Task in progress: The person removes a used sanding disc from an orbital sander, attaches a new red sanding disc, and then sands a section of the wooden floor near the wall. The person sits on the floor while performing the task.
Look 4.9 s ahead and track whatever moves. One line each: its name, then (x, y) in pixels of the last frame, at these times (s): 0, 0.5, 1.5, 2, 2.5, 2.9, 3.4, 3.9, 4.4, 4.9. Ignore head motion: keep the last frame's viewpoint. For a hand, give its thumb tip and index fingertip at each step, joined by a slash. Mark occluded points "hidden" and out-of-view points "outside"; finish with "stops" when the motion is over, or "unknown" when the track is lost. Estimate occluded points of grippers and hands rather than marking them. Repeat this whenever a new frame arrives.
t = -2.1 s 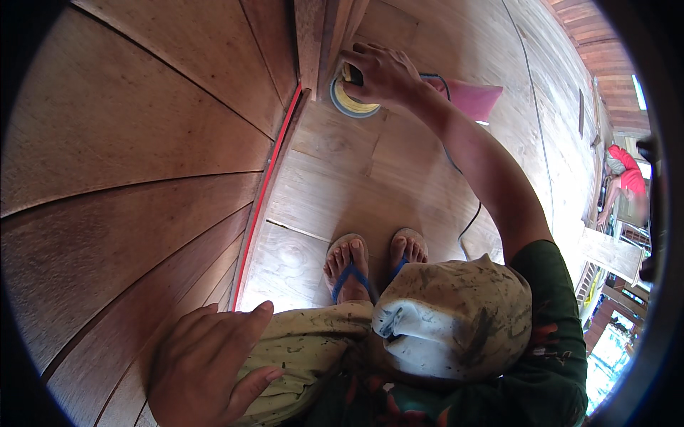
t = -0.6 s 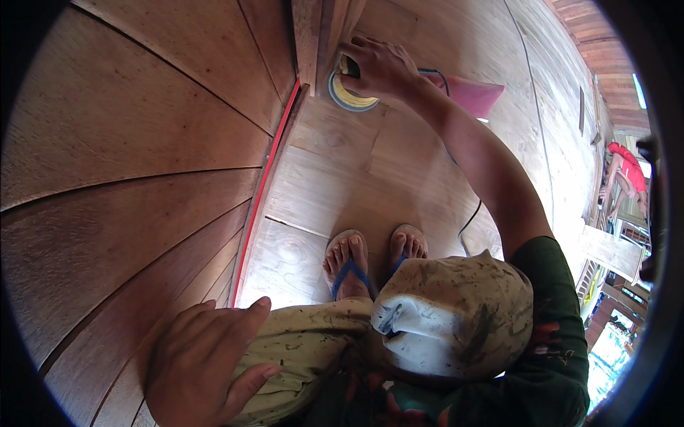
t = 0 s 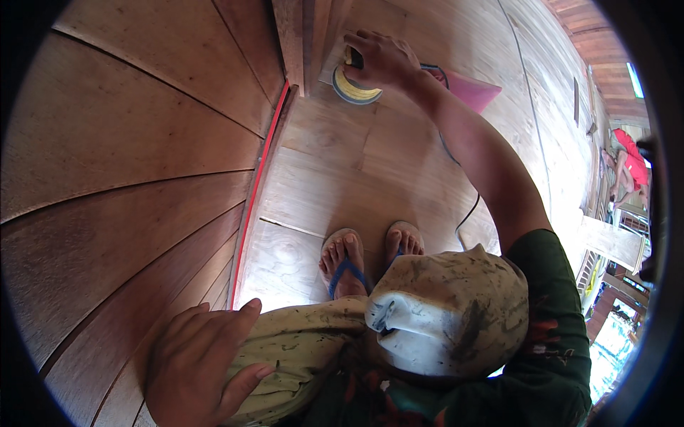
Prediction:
yellow orbital sander with pink dust bag: (367, 75) (391, 82) (339, 150) (315, 151) (323, 148) (386, 172) (371, 168) (312, 150) (309, 150) (321, 155)
left hand: (263, 370)/(252, 306) (261, 366)/(247, 304) (272, 361)/(263, 302) (282, 365)/(265, 305) (281, 364)/(262, 305) (277, 357)/(260, 299) (275, 367)/(264, 308) (284, 375)/(272, 312) (288, 376)/(271, 313) (283, 370)/(265, 311)
right hand: (344, 69)/(345, 41) (377, 74)/(382, 53) (319, 157)/(318, 135) (299, 163)/(288, 135) (310, 157)/(301, 132) (376, 184)/(376, 163) (360, 179)/(358, 157) (299, 155)/(287, 131) (299, 156)/(283, 132) (312, 165)/(303, 141)

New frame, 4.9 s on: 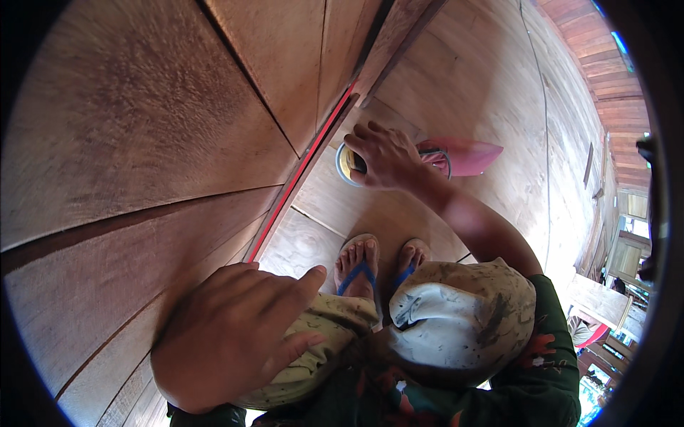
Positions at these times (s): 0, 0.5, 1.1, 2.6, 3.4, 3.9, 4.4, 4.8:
yellow orbital sander with pink dust bag: (366, 161) (408, 187) (394, 180) (419, 195) (352, 152) (375, 173) (420, 200) (372, 166)
left hand: (316, 343)/(319, 274) (309, 336)/(314, 266) (310, 347)/(317, 277) (290, 332)/(299, 265) (303, 344)/(309, 275) (303, 335)/(310, 268) (298, 345)/(298, 273) (303, 344)/(292, 266)
right hand: (355, 168)/(352, 145) (401, 200)/(401, 177) (385, 189)/(385, 165) (407, 209)/(410, 185) (338, 160)/(335, 133) (363, 185)/(361, 157) (413, 211)/(415, 188) (359, 171)/(362, 149)

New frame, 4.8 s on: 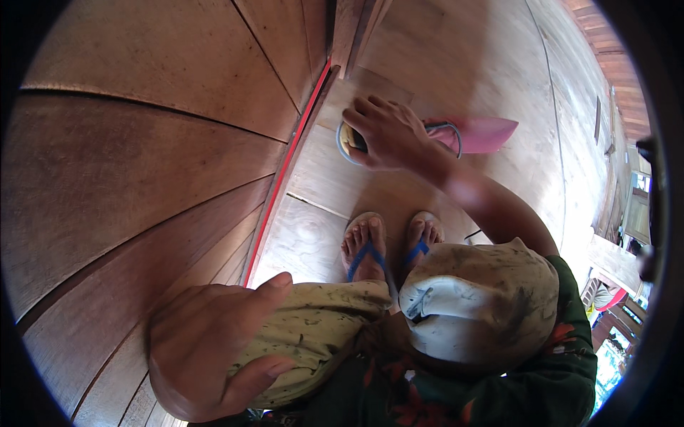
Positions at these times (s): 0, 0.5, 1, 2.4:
yellow orbital sander with pink dust bag: (367, 140) (359, 129) (433, 139) (424, 131)
left hand: (292, 363)/(270, 280) (293, 351)/(291, 282) (300, 355)/(292, 286) (276, 288)/(264, 232)
right hand: (353, 146)/(353, 122) (346, 134)/(344, 109) (425, 143)/(431, 122) (406, 125)/(414, 98)

